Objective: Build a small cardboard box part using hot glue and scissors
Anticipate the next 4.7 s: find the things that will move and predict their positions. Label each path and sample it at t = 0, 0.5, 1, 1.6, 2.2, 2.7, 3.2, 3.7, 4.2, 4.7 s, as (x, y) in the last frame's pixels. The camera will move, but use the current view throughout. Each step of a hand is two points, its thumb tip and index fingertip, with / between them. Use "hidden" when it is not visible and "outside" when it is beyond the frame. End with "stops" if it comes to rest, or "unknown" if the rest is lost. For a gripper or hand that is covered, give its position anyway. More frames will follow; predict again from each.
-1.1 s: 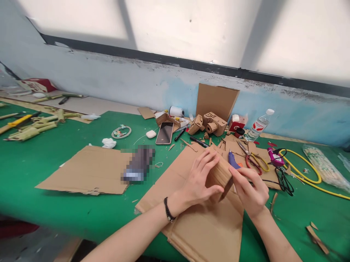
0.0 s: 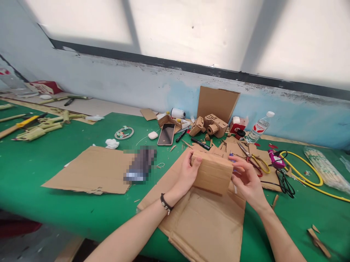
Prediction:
small open-ended cardboard box: (213, 173) (212, 172) (211, 173) (211, 174) (211, 174) (211, 176) (208, 174) (208, 175) (214, 171) (222, 173)
left hand: (200, 155)/(198, 155) (202, 173)/(200, 160) (202, 167)/(199, 157) (204, 165)/(202, 158) (204, 163)/(203, 160) (202, 158)/(202, 159) (200, 158)/(200, 162) (199, 160)/(199, 164) (212, 164)/(207, 157) (206, 160)/(207, 155)
right hand: (233, 173)/(233, 166) (226, 176)/(224, 167) (226, 175)/(223, 167) (227, 174)/(224, 166) (226, 174)/(223, 166) (224, 173)/(220, 165) (223, 177)/(217, 170) (222, 178)/(215, 172) (227, 172)/(223, 165) (237, 165)/(237, 158)

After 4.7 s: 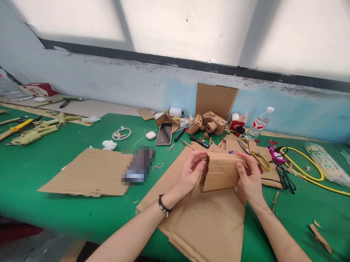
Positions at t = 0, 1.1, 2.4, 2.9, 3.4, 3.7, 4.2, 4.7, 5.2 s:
small open-ended cardboard box: (221, 172) (217, 174) (220, 178) (221, 178) (227, 181) (229, 185) (227, 186) (216, 163) (216, 163)
left hand: (205, 159)/(206, 154) (204, 160)/(200, 157) (199, 163)/(207, 160) (204, 161)/(206, 160) (207, 162)/(210, 160) (206, 163)/(216, 155) (208, 163)/(227, 165) (207, 181)/(204, 152) (218, 186)/(208, 156)
right hand: (236, 163)/(236, 155) (231, 170)/(232, 163) (233, 171)/(233, 164) (234, 166)/(232, 161) (234, 160)/(227, 162) (231, 162)/(225, 163) (226, 167)/(222, 163) (231, 182)/(226, 178) (219, 180)/(214, 183)

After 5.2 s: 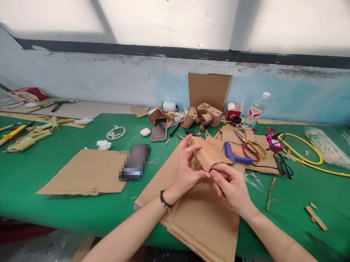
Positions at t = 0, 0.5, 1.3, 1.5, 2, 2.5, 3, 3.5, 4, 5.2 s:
small open-ended cardboard box: (208, 154) (209, 156) (214, 156) (217, 157) (215, 153) (215, 154) (209, 153) (207, 147) (223, 157) (203, 140)
left hand: (210, 177)/(201, 148) (211, 179)/(201, 148) (216, 176)/(202, 151) (217, 175)/(204, 151) (213, 176)/(205, 149) (213, 179)/(207, 149) (213, 175)/(202, 147) (215, 168)/(199, 146) (217, 178)/(210, 158) (191, 142)/(196, 139)
right hand: (210, 171)/(208, 174) (210, 171)/(208, 175) (216, 172)/(216, 174) (217, 172)/(217, 174) (214, 169)/(211, 171) (213, 173)/(214, 176) (213, 171)/(212, 177) (220, 168)/(215, 168) (224, 172)/(221, 172) (234, 151)/(238, 148)

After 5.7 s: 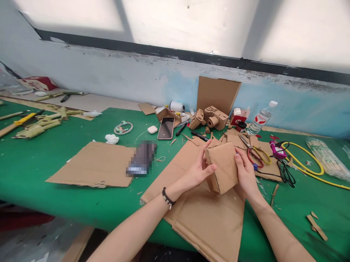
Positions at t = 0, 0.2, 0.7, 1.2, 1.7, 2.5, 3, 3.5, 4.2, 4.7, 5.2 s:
small open-ended cardboard box: (222, 167) (221, 168) (222, 164) (220, 158) (210, 165) (221, 156) (218, 162) (213, 169) (215, 166) (222, 161) (216, 163)
left hand: (216, 165)/(215, 143) (214, 161)/(214, 147) (216, 164)/(214, 144) (213, 164)/(212, 144) (204, 159)/(198, 151) (211, 153)/(218, 149) (201, 151)/(207, 141) (195, 150)/(200, 161) (196, 149)/(205, 148) (208, 154)/(212, 148) (201, 159)/(206, 153)
right hand: (237, 154)/(233, 149) (235, 155)/(231, 150) (234, 156)/(235, 146) (229, 162)/(232, 150) (214, 176)/(221, 161) (236, 155)/(234, 159) (227, 163)/(230, 154) (220, 173)/(227, 159) (227, 165)/(230, 153) (232, 159)/(234, 152) (226, 166)/(227, 149)

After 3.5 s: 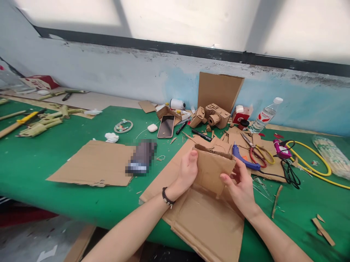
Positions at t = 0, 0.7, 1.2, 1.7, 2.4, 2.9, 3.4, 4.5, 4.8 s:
small open-ended cardboard box: (213, 170) (215, 167) (222, 161) (217, 163) (218, 162) (218, 156) (221, 158) (211, 150) (218, 155)
left hand: (194, 150)/(200, 160) (196, 149)/(205, 147) (208, 154)/(212, 147) (200, 160)/(206, 152) (203, 167)/(210, 151) (195, 150)/(209, 139) unknown
right hand: (220, 173)/(228, 158) (227, 165)/(231, 153) (234, 160)/(236, 151) (227, 167)/(228, 148) (222, 170)/(227, 150) (228, 171)/(229, 157) (230, 168)/(237, 147) (225, 191)/(222, 163) (220, 202)/(210, 164)

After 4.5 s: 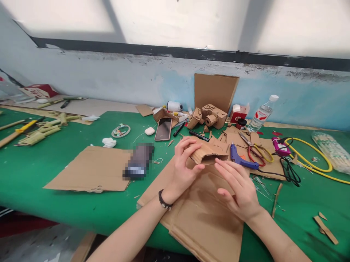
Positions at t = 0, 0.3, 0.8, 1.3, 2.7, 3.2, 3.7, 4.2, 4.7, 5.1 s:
small open-ended cardboard box: (207, 151) (213, 156) (218, 162) (208, 148) (205, 152) (206, 152) (213, 151) (221, 160) (223, 161) (220, 163)
left hand: (204, 168)/(201, 145) (220, 184)/(215, 158) (225, 191)/(224, 168) (207, 160)/(202, 143) (177, 146)/(192, 137) (177, 148)/(193, 139) (216, 173)/(208, 150) (228, 193)/(224, 165) stops
right hand: (221, 192)/(217, 164) (215, 204)/(206, 165) (217, 193)/(207, 162) (231, 185)/(218, 157) (236, 177)/(234, 175) (238, 171)/(228, 171) (208, 191)/(211, 164) (208, 185)/(206, 167) (210, 180)/(208, 168) (208, 183)/(206, 166)

